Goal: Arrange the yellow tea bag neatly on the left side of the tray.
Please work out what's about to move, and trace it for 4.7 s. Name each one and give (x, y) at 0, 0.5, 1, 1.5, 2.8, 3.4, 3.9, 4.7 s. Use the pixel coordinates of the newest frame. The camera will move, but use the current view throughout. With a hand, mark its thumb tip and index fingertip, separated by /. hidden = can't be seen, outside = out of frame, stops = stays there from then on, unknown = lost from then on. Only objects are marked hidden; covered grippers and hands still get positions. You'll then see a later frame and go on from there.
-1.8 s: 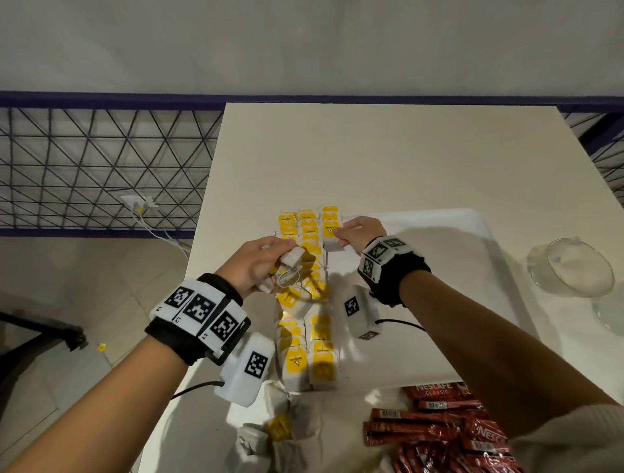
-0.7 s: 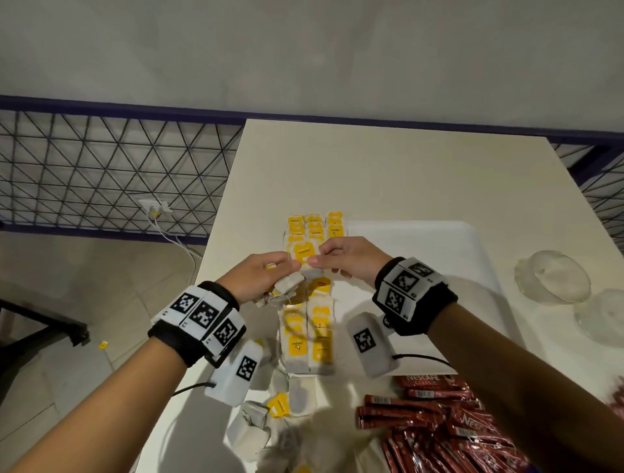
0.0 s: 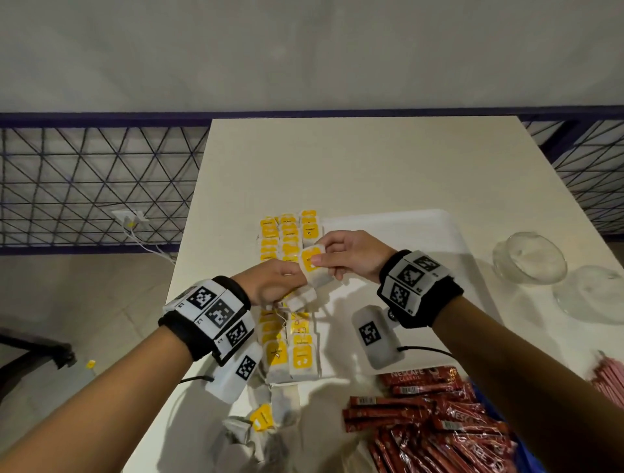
white tea bag with yellow tag: (314, 263) (316, 256) (315, 245) (313, 244) (313, 241) (313, 241) (313, 241) hidden
white tea bag with yellow tag: (299, 297) (293, 290) (281, 274) (279, 266) (318, 275) (324, 264) (318, 262) (312, 251)
left hand: (310, 276)/(303, 290) (311, 270)/(312, 284) (294, 259)/(300, 267) (290, 240)/(293, 259) (310, 248)/(311, 275) (319, 255)/(313, 279) (290, 245)/(303, 269) (276, 249)/(287, 269)
right hand: (310, 261)/(311, 253) (312, 248)/(311, 242) (310, 235)/(313, 233) (304, 227)/(315, 225) (311, 275)/(306, 262) (322, 251)/(324, 250) (316, 253)/(320, 253) (310, 237)/(323, 238)

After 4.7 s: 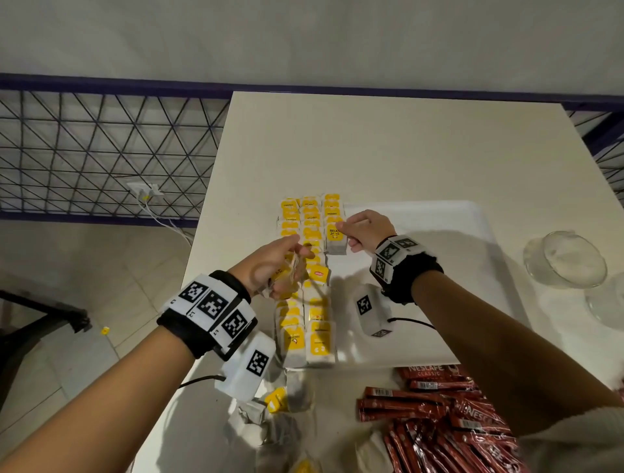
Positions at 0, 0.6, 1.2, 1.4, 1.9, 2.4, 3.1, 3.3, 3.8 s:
white tea bag with yellow tag: (335, 237) (351, 248) stops
white tea bag with yellow tag: hidden (300, 275) (340, 252) (340, 256) (334, 266) (340, 285) (326, 285) (332, 286) (331, 295)
left hand: (299, 232)/(310, 254) (308, 224)/(331, 255) (336, 257)/(331, 248) (339, 258)/(335, 242) (342, 271)/(328, 266) (341, 289)/(339, 279) (325, 285)/(326, 277) (330, 286)/(316, 283) (334, 296)/(329, 289)
right hand: (332, 222)/(345, 224) (310, 267)/(318, 272) (335, 260)/(344, 248) (340, 256)/(354, 252) (334, 272)/(335, 261) (353, 255)/(348, 251) (361, 246)/(361, 240) (359, 245)/(344, 239) (347, 278)/(343, 274)

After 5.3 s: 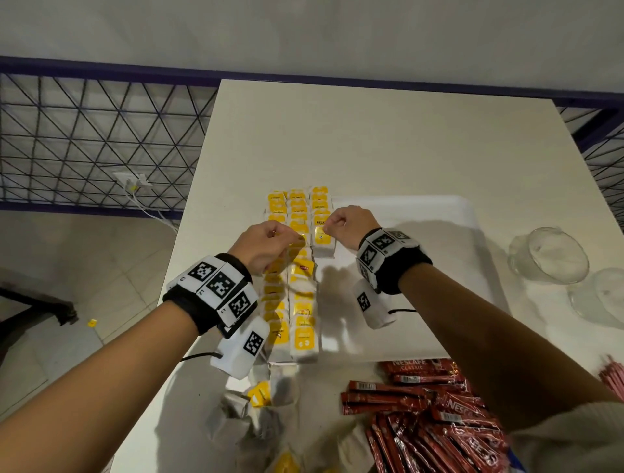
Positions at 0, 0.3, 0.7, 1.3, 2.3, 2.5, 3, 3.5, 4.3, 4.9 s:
white tea bag with yellow tag: (323, 237) (324, 239) (322, 223) stops
white tea bag with yellow tag: hidden hidden (288, 265) (320, 255) (327, 251) (326, 251) (323, 244) (324, 238) stops
white tea bag with yellow tag: hidden hidden hidden hidden hidden hidden hidden (235, 410) (236, 422) (215, 414)
left hand: (296, 232)/(295, 238) (302, 221)/(302, 241) (282, 202)/(309, 230) (319, 269)/(320, 269) (330, 254)/(317, 242) (321, 249)/(310, 235) (322, 256)/(311, 252) (244, 450)/(248, 359) (227, 417)/(223, 408) (241, 400)/(238, 384)
right hand: (324, 226)/(323, 227) (324, 224)/(329, 222) (284, 260)/(299, 268) (322, 260)/(328, 259) (323, 239)/(321, 239) (327, 242)/(325, 239) (335, 246)/(338, 245) (277, 405)/(263, 398) (283, 432)/(271, 413) (293, 433)/(278, 406)

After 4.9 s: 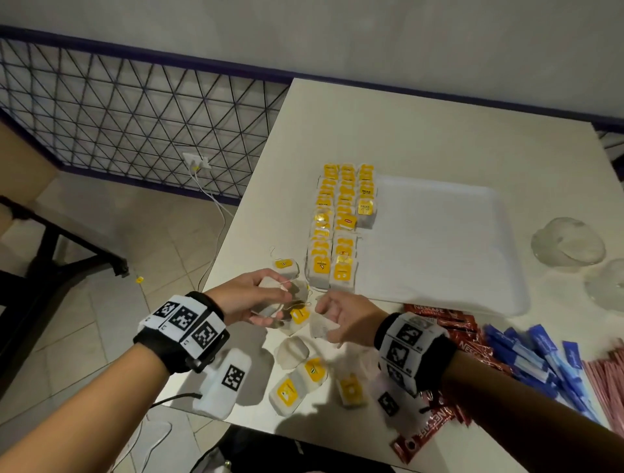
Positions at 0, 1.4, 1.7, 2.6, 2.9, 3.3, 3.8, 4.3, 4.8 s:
white tea bag with yellow tag: (321, 325) (369, 231) (369, 234) (363, 214) (362, 222) (364, 221) (369, 207) stops
white tea bag with yellow tag: (270, 306) (332, 225) (329, 231) (318, 230) (313, 232) (312, 229) (338, 230) (368, 216) (365, 228)
left hand: (292, 299)/(291, 287) (359, 224)/(352, 228) (348, 214)/(349, 218) (340, 214)/(341, 217) (333, 216)/(334, 219) (326, 209)/(330, 216) (340, 225)/(357, 217) (360, 218)/(359, 214) (361, 214)/(364, 221)
right hand: (326, 337)/(317, 315) (370, 229)/(378, 229) (368, 230)/(375, 228) (363, 221)/(364, 222) (354, 230)/(354, 227) (356, 226)/(357, 221) (340, 226)/(346, 221) (368, 216)/(378, 218) (372, 216)/(376, 203)

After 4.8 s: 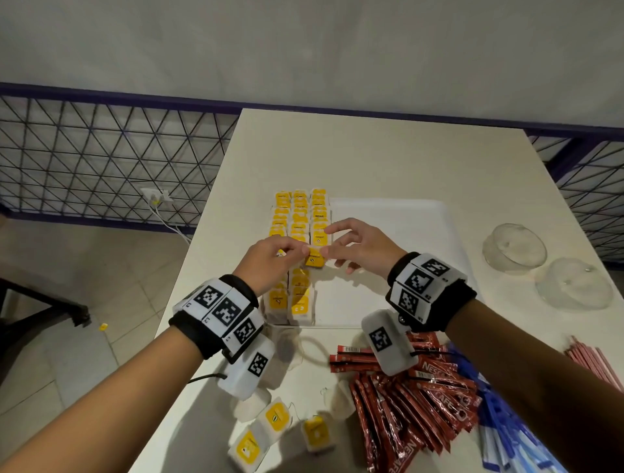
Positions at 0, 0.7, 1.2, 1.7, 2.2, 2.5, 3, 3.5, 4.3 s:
white tea bag with yellow tag: (314, 259) (308, 266) (314, 258) (321, 263) (323, 258) (324, 258) (327, 264) (326, 258) (317, 242)
left hand: (307, 245)/(310, 253) (308, 259)/(302, 263) (315, 250)/(309, 249) (327, 257)/(317, 259) (295, 256)/(299, 248) (287, 252)/(293, 245) (280, 252)/(290, 244) (256, 257)/(273, 244) (302, 255)/(302, 231)
right hand: (318, 248)/(322, 233) (325, 246)/(326, 249) (322, 261)/(316, 262) (321, 253)/(325, 252) (324, 240)/(320, 244) (321, 235)/(320, 238) (312, 269)/(316, 254) (315, 259)/(317, 249) (310, 263)/(314, 279)

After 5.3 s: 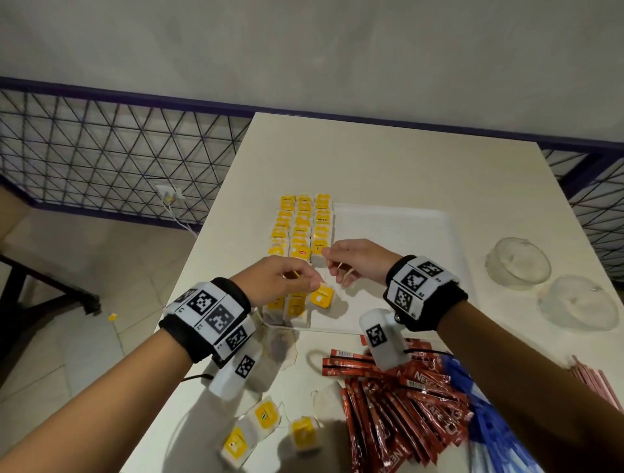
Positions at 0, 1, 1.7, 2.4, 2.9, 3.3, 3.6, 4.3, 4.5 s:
white tea bag with yellow tag: (323, 297) (325, 271) (324, 255) (326, 257) (323, 256) stops
white tea bag with yellow tag: (242, 394) (242, 394) (242, 394) (242, 394) (242, 394) (242, 394) (248, 396) (260, 385) (261, 375)
left hand: (319, 282)/(324, 282) (318, 262)/(319, 263) (325, 269)/(314, 260) (324, 264)/(311, 243) (269, 294)/(268, 285) (249, 426)/(250, 343) (251, 423)/(251, 358) (279, 397)/(271, 369) (259, 426)/(258, 388)
right hand: (321, 249)/(328, 265) (320, 267)/(326, 266) (320, 253)/(328, 251) (320, 245)/(329, 243) (307, 275)/(300, 273) (288, 358)/(268, 340) (280, 362)/(267, 347) (297, 374)/(281, 357) (293, 354)/(276, 337)

